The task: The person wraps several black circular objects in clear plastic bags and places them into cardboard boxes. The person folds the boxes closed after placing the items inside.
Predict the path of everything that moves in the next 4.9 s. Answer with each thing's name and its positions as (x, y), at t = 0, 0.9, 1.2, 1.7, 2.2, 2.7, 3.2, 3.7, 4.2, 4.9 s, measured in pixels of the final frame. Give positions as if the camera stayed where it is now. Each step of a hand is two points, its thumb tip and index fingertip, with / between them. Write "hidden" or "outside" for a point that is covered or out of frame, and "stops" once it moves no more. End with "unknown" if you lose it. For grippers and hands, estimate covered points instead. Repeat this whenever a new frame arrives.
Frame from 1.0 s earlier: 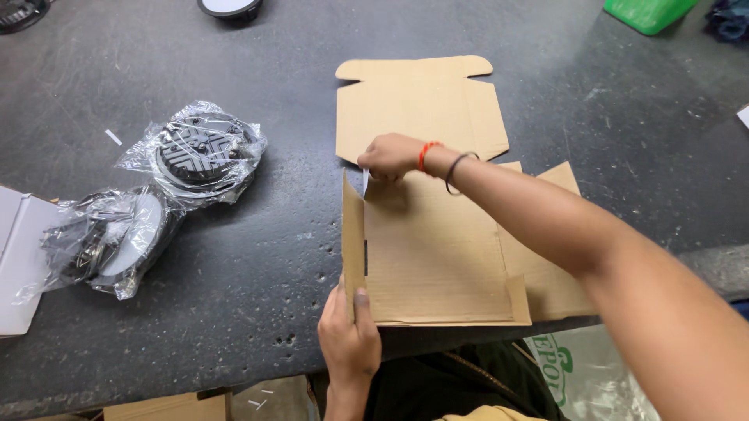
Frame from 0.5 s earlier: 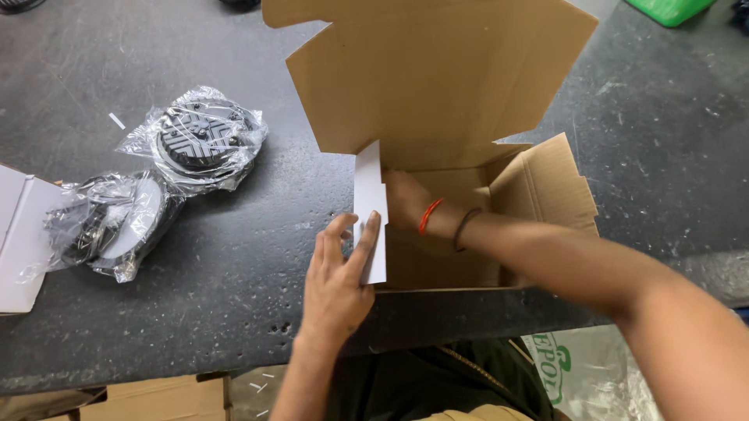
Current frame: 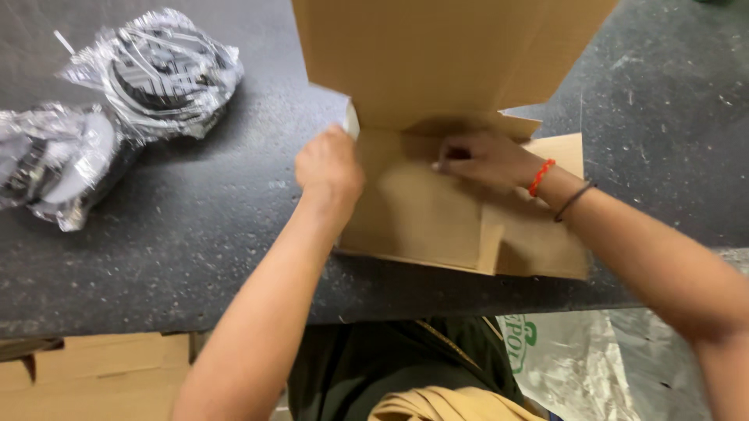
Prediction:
white and brown cardboard box: (427, 175) (422, 192) (415, 187) (399, 167) (409, 161) (405, 159) (404, 163) (398, 158) (397, 153) (406, 189)
black round object in clear plastic bag: (19, 164) (19, 164) (19, 164) (19, 164) (19, 164) (19, 164) (119, 206) (395, 172) stops
left hand: (350, 165)/(340, 149) (499, 290)/(437, 282) (497, 279)/(445, 262) (497, 223)/(448, 178) (241, 141)/(211, 101) (143, 161)/(27, 121) (174, 212)/(126, 188) (378, 226)/(380, 204) (288, 20)/(284, 15) (294, 174)/(340, 113)
right hand: (442, 168)/(453, 165) (511, 165)/(511, 146) (558, 132)/(537, 117) (449, 154)/(476, 112) (477, 133)/(489, 124) (490, 132)/(487, 135) (481, 136)/(479, 140) (484, 129)/(484, 117) outside (513, 92)/(471, 103)

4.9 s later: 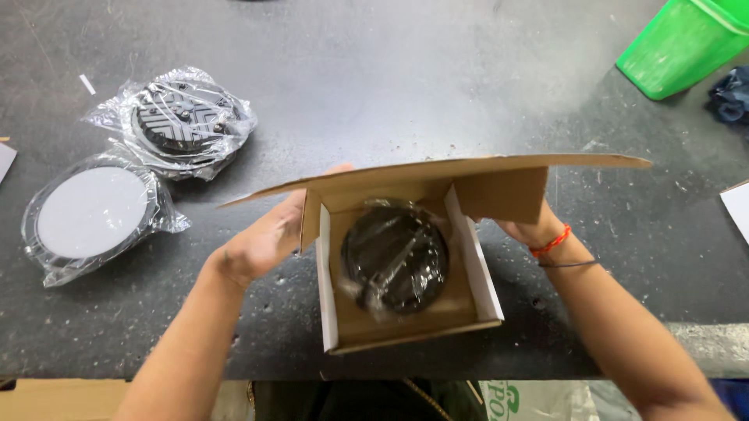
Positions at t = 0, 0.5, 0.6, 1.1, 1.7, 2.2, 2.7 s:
white and brown cardboard box: (400, 246) (406, 268) (404, 283) (401, 273) (401, 159) (398, 150) (390, 164)
left hand: (299, 225)/(345, 171) (374, 263)/(373, 215) (381, 310)/(367, 253) (337, 352)/(311, 318) (279, 128)/(266, 159) (301, 131)/(293, 120) (362, 200)/(354, 166)
right hand: (499, 166)/(462, 171) (465, 248)/(458, 229) (466, 298)/(467, 259) (507, 351)/(496, 311) (524, 117)/(553, 135) (512, 130)/(546, 160) (450, 181)/(467, 137)

